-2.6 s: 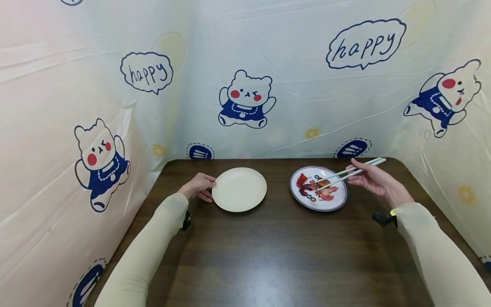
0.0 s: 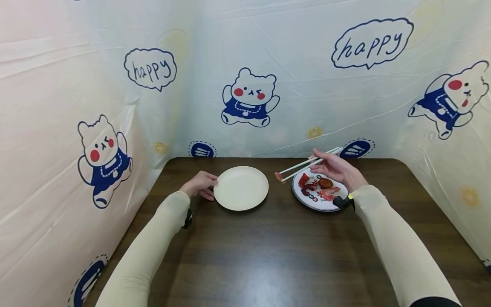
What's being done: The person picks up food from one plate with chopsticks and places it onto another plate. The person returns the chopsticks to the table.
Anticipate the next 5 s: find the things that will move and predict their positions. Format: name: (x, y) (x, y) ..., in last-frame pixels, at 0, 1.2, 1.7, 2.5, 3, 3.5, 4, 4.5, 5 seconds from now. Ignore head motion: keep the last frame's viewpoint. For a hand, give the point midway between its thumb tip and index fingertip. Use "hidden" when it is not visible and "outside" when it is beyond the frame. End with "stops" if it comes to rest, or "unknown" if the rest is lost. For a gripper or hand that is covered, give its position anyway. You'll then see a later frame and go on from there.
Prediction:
pale green chopsticks: (311, 164) (294, 167) (285, 168) (275, 172) (270, 175) (268, 176) (264, 176) stops
striped pork belly slice: (279, 177) (262, 181) (255, 184) (244, 189) (240, 192) (237, 193) (232, 191) (232, 190) (231, 187)
right hand: (306, 154) (288, 157) (279, 159) (269, 165) (263, 167) (261, 168) (257, 168) stops

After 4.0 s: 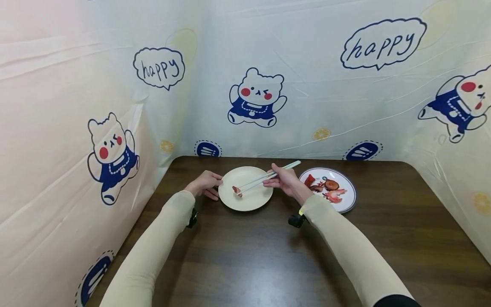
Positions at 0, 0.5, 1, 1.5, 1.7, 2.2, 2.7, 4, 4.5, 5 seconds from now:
right hand: (262, 169) (262, 168) (261, 165) (258, 163) (257, 163) (255, 164) (256, 163) (257, 166) (262, 161) (268, 160)

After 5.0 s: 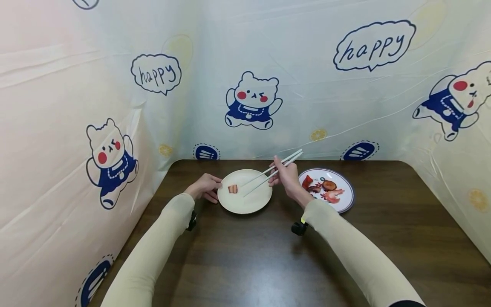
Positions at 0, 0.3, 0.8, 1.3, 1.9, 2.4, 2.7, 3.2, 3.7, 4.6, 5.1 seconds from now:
pale green chopsticks: (272, 171) (274, 171) (278, 173) (282, 170) (289, 167) (293, 167) (296, 167) (302, 167) (311, 168) (328, 170) (342, 172)
right hand: (265, 162) (267, 163) (272, 164) (275, 161) (281, 159) (286, 159) (288, 159) (294, 159) (304, 160) (321, 162) (334, 163)

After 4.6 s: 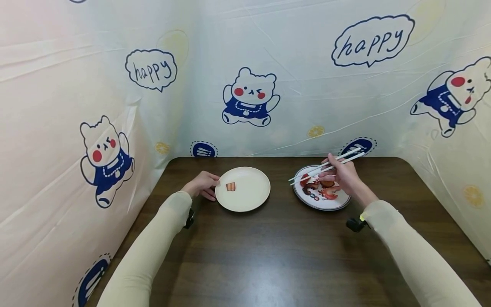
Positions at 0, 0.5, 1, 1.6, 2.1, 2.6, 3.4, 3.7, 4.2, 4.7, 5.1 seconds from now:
pale green chopsticks: (326, 167) (339, 169) (346, 170) (346, 173) (344, 172) (344, 172) (345, 172) (345, 171) (347, 169) (349, 163) (347, 162)
right hand: (319, 159) (332, 160) (338, 161) (338, 165) (338, 164) (338, 164) (340, 163) (338, 163) (339, 161) (341, 156) (339, 154)

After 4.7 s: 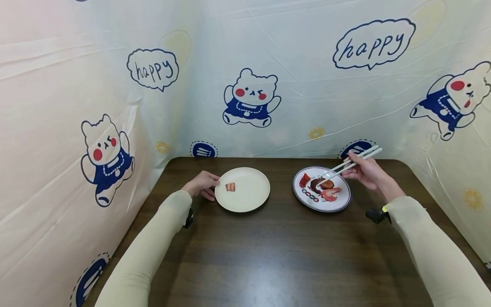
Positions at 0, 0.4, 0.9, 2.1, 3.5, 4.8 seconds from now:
pale green chopsticks: (349, 165) (348, 164) (345, 162) (330, 159) (306, 167) (291, 169)
dark red octopus tentacle: (313, 184) (313, 183) (312, 182) (296, 180) (275, 186) (258, 187)
right hand: (341, 157) (339, 156) (338, 154) (322, 152) (300, 158) (284, 161)

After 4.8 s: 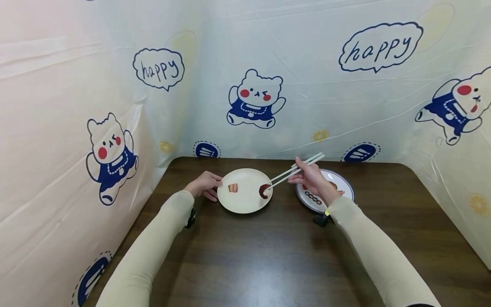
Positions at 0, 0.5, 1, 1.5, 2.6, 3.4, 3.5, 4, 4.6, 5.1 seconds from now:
pale green chopsticks: (295, 171) (289, 172) (282, 174) (277, 176) (269, 180) (267, 181) (267, 181) (267, 179) (271, 177) (275, 176)
dark red octopus tentacle: (262, 188) (256, 190) (249, 191) (243, 193) (236, 196) stops
right hand: (288, 163) (282, 163) (275, 165) (270, 167) (263, 171) (261, 172) (261, 171) (261, 170) (265, 168) (269, 168)

